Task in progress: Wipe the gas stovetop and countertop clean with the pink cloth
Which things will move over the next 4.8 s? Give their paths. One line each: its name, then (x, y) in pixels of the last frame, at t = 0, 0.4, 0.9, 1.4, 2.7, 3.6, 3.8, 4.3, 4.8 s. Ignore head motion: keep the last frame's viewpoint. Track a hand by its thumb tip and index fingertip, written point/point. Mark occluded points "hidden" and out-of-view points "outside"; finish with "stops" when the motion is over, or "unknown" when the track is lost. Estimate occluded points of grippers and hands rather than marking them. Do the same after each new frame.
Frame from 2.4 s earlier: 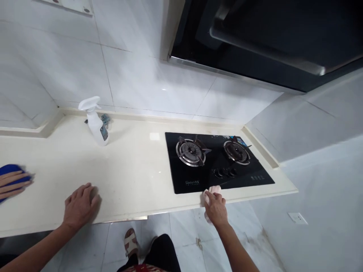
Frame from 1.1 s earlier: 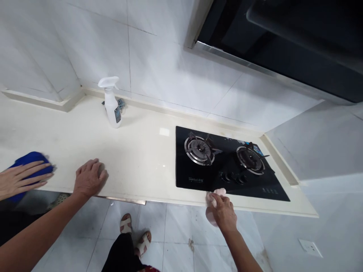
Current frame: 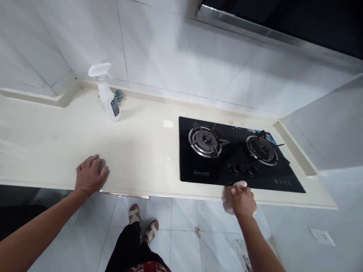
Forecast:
pink cloth: (234, 195) (203, 187) (199, 221) (181, 228) (179, 186) (180, 212) (180, 214) (182, 216) (178, 214)
left hand: (105, 167)/(103, 161) (111, 168)/(110, 162) (177, 215)/(181, 201) (182, 227)/(181, 217) (179, 186)/(174, 180) (182, 204)/(182, 197) (181, 204)/(183, 199) (179, 205)/(181, 200) (183, 212)/(178, 204)
right hand: (227, 188)/(228, 188) (190, 188)/(189, 186) (202, 214)/(194, 209) (200, 217)/(195, 206) (218, 245)/(212, 239) (190, 214)/(188, 208) (192, 218)/(189, 214) (204, 224)/(198, 223) (216, 237)/(219, 234)

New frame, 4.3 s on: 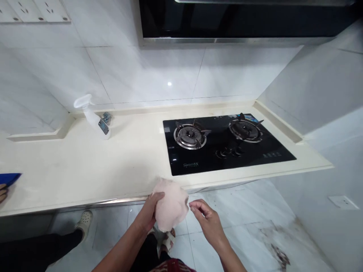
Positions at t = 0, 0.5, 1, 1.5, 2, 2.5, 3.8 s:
pink cloth: (171, 204) (168, 203) (228, 196) (218, 177) (160, 180) (165, 182) (155, 148)
left hand: (165, 194)/(170, 192) (171, 200)/(170, 196) (225, 219)/(220, 195) (171, 215)/(174, 209) (159, 197)/(160, 185) (176, 201)/(171, 182) (164, 157)/(165, 151)
right hand: (192, 206)/(189, 209) (217, 222)/(223, 220) (229, 189)/(233, 181) (204, 176)/(212, 170) (154, 194)/(151, 181) (165, 195)/(163, 184) (176, 170)/(176, 164)

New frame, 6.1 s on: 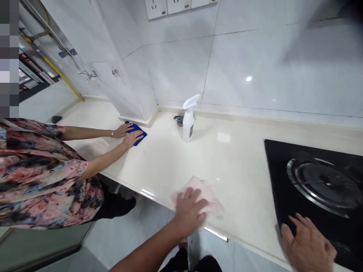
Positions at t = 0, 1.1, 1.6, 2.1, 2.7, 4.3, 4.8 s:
pink cloth: (197, 198) (175, 201) (167, 199) (232, 238) (218, 223) outside outside
left hand: (205, 213)/(206, 204) (176, 205)/(172, 199) (169, 200)/(160, 195) (220, 230)/(209, 224) (228, 227)/(207, 222) (217, 201)/(215, 193) (216, 200)/(214, 191)
right hand: (285, 229)/(287, 216) (285, 227)/(289, 217) (287, 225)/(290, 216) (288, 228)/(290, 217) (286, 225)/(288, 215) outside outside

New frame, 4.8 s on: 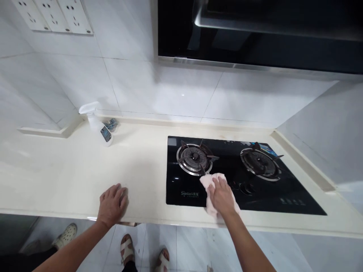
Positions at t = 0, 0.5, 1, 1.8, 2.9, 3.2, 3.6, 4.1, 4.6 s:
pink cloth: (217, 191) (209, 201) (175, 195) (180, 193) (163, 161) (167, 149) (169, 144) (163, 181) (211, 192)
left hand: (124, 196)/(125, 189) (124, 197)/(125, 190) (124, 197)/(125, 190) (124, 199)/(126, 191) (122, 199)/(125, 192) (123, 200)/(126, 192) (123, 201)/(126, 191) (121, 198)/(125, 191) (115, 187)/(118, 179)
right hand: (211, 186)/(213, 179) (196, 196)/(201, 188) (160, 196)/(157, 187) (185, 191)/(188, 180) (161, 157)/(164, 153) (165, 144)/(175, 142) (164, 143)/(170, 138) (162, 181)/(163, 171) (211, 189)/(218, 187)

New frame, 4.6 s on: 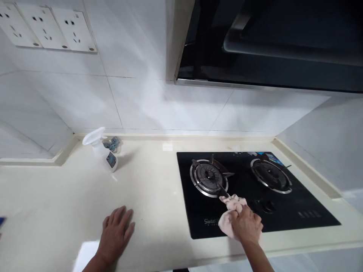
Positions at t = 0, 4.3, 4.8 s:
pink cloth: (234, 215) hidden (236, 174)

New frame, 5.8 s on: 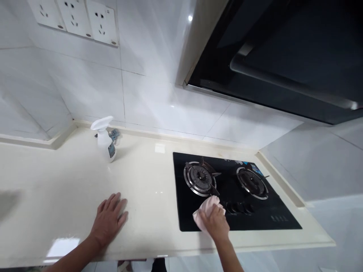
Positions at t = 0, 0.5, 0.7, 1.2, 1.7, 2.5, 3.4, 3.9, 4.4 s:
pink cloth: (208, 212) (180, 164) (194, 147) (178, 155) (169, 164) (223, 215) (202, 238) (238, 222) (196, 232)
left hand: (124, 212)/(125, 201) (124, 213)/(125, 202) (124, 214)/(126, 202) (124, 215)/(125, 203) (124, 213)/(125, 202) (124, 211)/(125, 201) (138, 228)/(139, 216) stops
right hand: (202, 210)/(209, 203) (182, 161)/(190, 155) (193, 145)/(200, 142) (177, 156)/(181, 151) (168, 174)/(167, 165) (216, 215)/(223, 209) (207, 256)/(203, 247) (239, 228)/(237, 215) (193, 246)/(189, 235)

